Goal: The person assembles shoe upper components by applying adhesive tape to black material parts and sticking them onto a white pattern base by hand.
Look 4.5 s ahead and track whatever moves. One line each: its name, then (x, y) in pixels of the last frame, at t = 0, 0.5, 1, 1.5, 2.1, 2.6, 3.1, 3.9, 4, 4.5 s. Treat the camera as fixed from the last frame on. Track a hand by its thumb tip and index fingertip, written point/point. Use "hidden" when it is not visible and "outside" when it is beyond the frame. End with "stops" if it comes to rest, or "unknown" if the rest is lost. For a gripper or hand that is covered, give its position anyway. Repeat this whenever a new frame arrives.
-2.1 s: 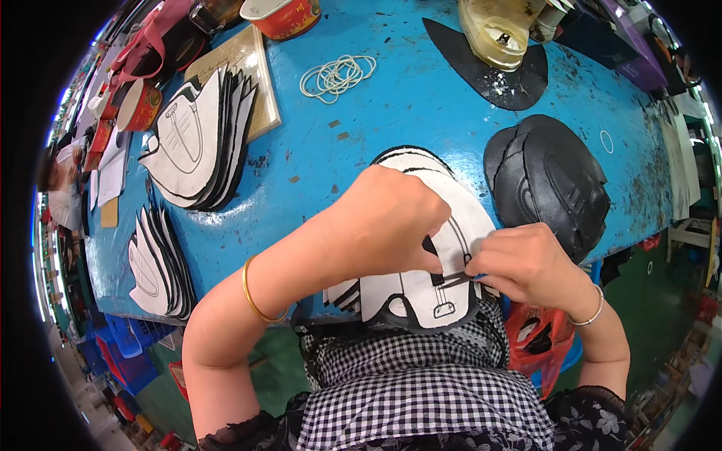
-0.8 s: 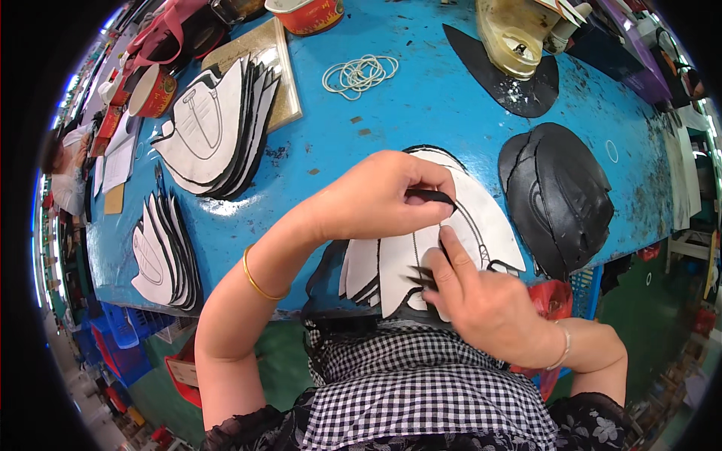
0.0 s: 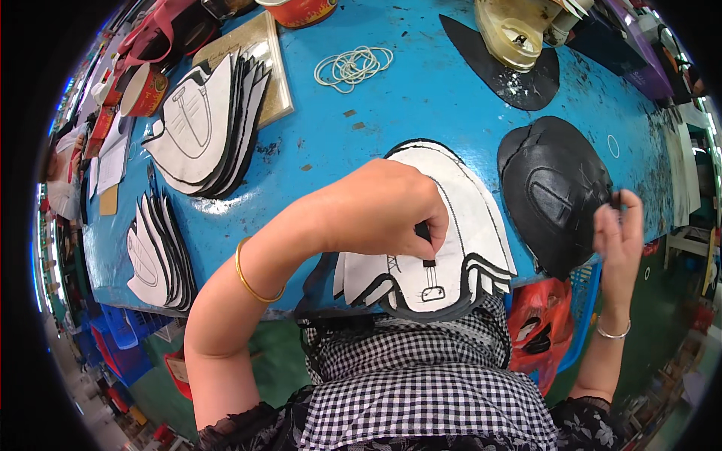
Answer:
black adhesive tape strip: (424, 235) (426, 224) (426, 221) (414, 200) (351, 158) (433, 242) (430, 230) (425, 202) (417, 191) (409, 139)
blue-handled thread snips: (616, 203) (455, 273) (466, 229) (453, 247) (529, 233) (577, 224) (461, 283) (465, 226) (467, 243) (439, 252)
black shoe upper with white lining: (434, 229) (434, 229) (434, 229) (434, 229) (525, 181) (564, 193) stops
left hand: (426, 251)/(424, 245) (424, 229)/(419, 214) (416, 218)/(411, 212) (417, 219)/(416, 208) (402, 172)/(405, 164) (428, 256)/(430, 248) (427, 229)/(424, 221) (422, 218)/(423, 209) (423, 216)/(420, 208) (394, 149)/(396, 146)
right hand: (610, 211)/(613, 194) (481, 266)/(480, 260) (471, 240)/(479, 224) (462, 261)/(463, 241) (568, 201)/(558, 190) (570, 235)/(571, 221) (482, 275)/(485, 267) (466, 239)/(480, 219) (469, 255)/(474, 236) (451, 249)/(447, 231)

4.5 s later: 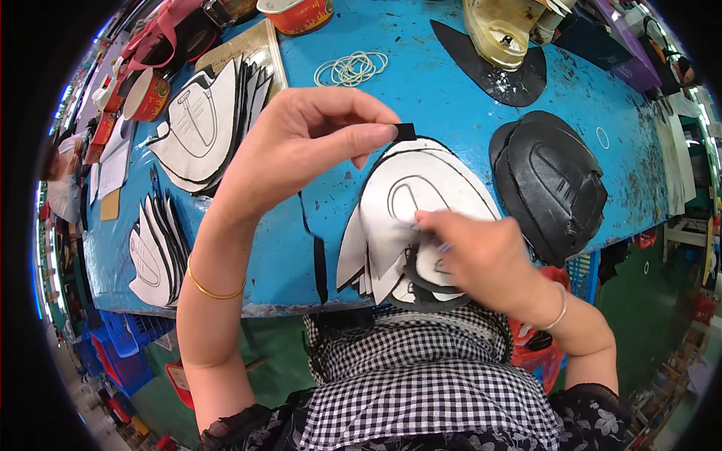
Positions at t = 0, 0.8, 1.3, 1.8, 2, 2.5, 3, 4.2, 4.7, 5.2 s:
black adhesive tape strip: (400, 132) (438, 234) (432, 212) (424, 197) (423, 191) (361, 155) (436, 228) (432, 219) (428, 210) (429, 208)
blue-handled thread snips: (434, 241) (470, 252) (461, 228) (460, 216) (461, 246) (539, 201) (593, 213) (469, 239) (466, 224) (470, 233)
black shoe upper with white lining: (423, 220) (553, 172) (553, 172) (553, 172) (553, 172) (553, 172) hidden hidden hidden hidden
black shoe upper with white lining: hidden (441, 228) (441, 228) (441, 228) (441, 228) (477, 190) (553, 178) stops
left hand: (387, 140)/(388, 139) (437, 237)/(433, 226) (425, 217)/(423, 206) (422, 211)/(425, 203) (424, 210)/(427, 204) (406, 169)/(400, 169) (435, 238)/(435, 234) (427, 224)/(423, 214) (426, 223)/(428, 212) (427, 220)/(431, 208)
right hand: (446, 237)/(440, 221) (490, 251)/(489, 240) (477, 237)/(475, 226) (464, 228)/(475, 208) (465, 254)/(468, 232) (520, 209)/(517, 206) (589, 216)/(588, 194) (474, 250)/(480, 230) (468, 234)/(480, 220) (470, 245)/(480, 228)

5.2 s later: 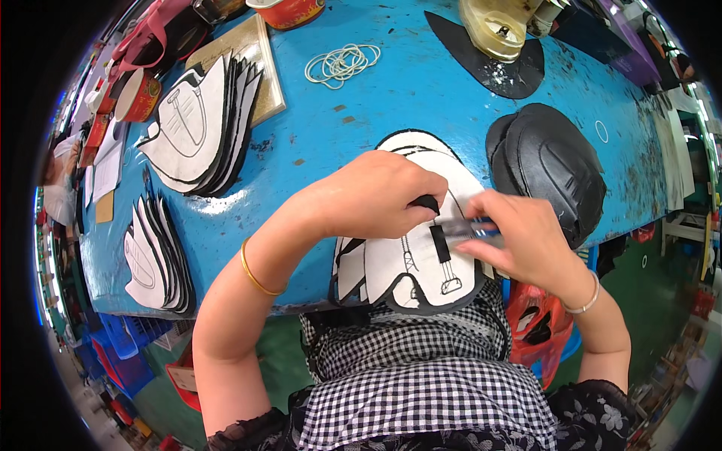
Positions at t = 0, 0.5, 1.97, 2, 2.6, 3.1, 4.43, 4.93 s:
black adhesive tape strip: (426, 203) (434, 199) (410, 248) (413, 248) (428, 249) (424, 229) (401, 179) (397, 215)
blue-handled thread snips: (469, 229) (428, 305) (604, 201) (579, 212) (451, 272) (453, 244) (404, 284) (622, 174)
black shoe upper with white lining: hidden hidden (433, 242) (433, 242) (433, 242) (433, 242) (425, 235) (559, 191)
left hand: (424, 215)/(429, 203) (432, 206)/(430, 196) (412, 256)/(413, 254) (414, 258)/(415, 256) (428, 258)/(428, 254) (417, 233)/(412, 223) (406, 198)/(408, 195) (424, 233)/(419, 226)
right hand: (469, 242)/(479, 224) (451, 295)/(453, 286) (605, 206)/(603, 200) (579, 215)/(577, 210) (470, 272)/(475, 266) (469, 247)/(474, 240) (435, 279)/(429, 252) (618, 185)/(613, 164)

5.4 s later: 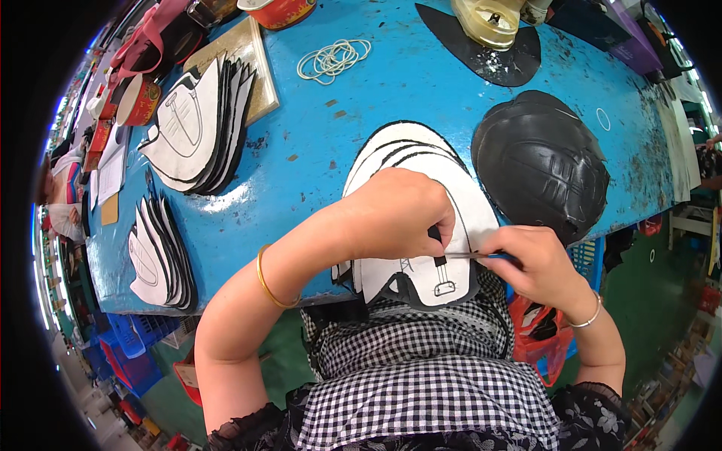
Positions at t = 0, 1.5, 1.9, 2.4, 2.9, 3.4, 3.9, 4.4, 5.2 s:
black adhesive tape strip: (435, 236) (422, 198) (390, 157) (415, 222) (432, 229) (429, 216) (425, 213) (406, 184) (417, 222)
blue-handled thread snips: (474, 256) (470, 223) (417, 273) (652, 179) (467, 242) (462, 239) (454, 218) (425, 255) (653, 180)
black shoe upper with white lining: (433, 231) (433, 231) (430, 219) (538, 166) (538, 166) (538, 166) (538, 166) (538, 166) hidden
left hand: (433, 248)/(434, 244) (424, 212)/(424, 202) (404, 165)/(405, 166) (421, 238)/(420, 233) (429, 235)/(430, 231) (422, 219)/(419, 208) (414, 216)/(417, 210) (414, 203)/(416, 197) (422, 240)/(421, 239)
right hand: (489, 259)/(494, 250) (473, 236)/(484, 218) (443, 262)/(436, 241) (646, 188)/(640, 180) (486, 243)/(488, 231) (477, 242)/(472, 233) (460, 232)/(472, 206) (457, 266)/(447, 243) (641, 183)/(633, 174)

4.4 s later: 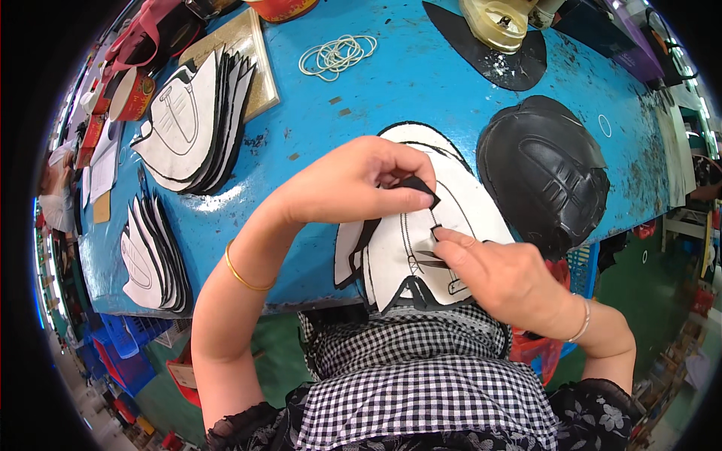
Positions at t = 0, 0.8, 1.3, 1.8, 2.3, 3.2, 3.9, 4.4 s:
black adhesive tape strip: (417, 187) (426, 226) (433, 230) (426, 209) (424, 208) (377, 119) (419, 229) (417, 218)
blue-handled thread snips: (433, 259) (656, 192) (456, 256) (456, 221) (462, 212) (476, 214) (494, 251) (445, 262)
black shoe upper with white lining: hidden (435, 227) (435, 227) (435, 227) (435, 227) (442, 199) (547, 173) (547, 173)
left hand: (425, 207)/(427, 201) (430, 245)/(429, 243) (432, 240)/(432, 235) (419, 212)/(420, 204) (415, 212)/(421, 205) (357, 125)/(366, 122) (417, 240)/(416, 234) (414, 220)/(413, 210)
right hand: (464, 271)/(455, 248) (645, 195)/(638, 186) (476, 257)/(475, 246) (471, 225)/(471, 214) (469, 225)/(486, 201) (464, 218)/(458, 204) (495, 254)/(499, 249) (461, 261)/(467, 254)

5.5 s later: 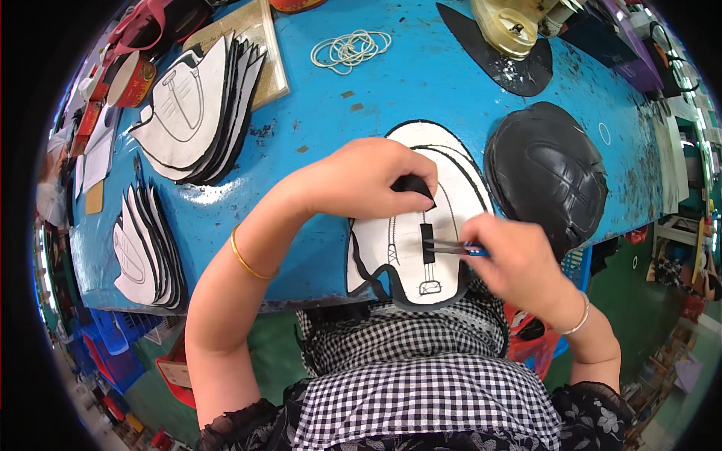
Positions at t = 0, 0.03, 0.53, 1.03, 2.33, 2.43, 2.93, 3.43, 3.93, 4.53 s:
black adhesive tape strip: (414, 186) (410, 186) (278, 202) (109, 294) (430, 236) (429, 236) (432, 241) (426, 227) (423, 219) (419, 215)
blue-handled thread snips: (458, 248) (447, 249) (475, 237) (502, 225) (567, 236) (507, 251) (460, 269) (450, 266) (456, 231) (450, 230)
black shoe upper with white lining: (424, 228) (424, 228) (422, 216) (469, 209) (545, 179) stops
left hand: (422, 207)/(419, 198) (422, 206)/(420, 198) (242, 130)/(254, 143) unknown
right hand: (459, 254)/(467, 235) (454, 262)/(458, 242) (438, 263)/(431, 242) (491, 239)/(484, 228) (567, 239)/(567, 225) (515, 256)/(517, 248) (476, 264)/(476, 256) (474, 251)/(474, 245) (460, 242)/(472, 221) (452, 245)/(464, 221)

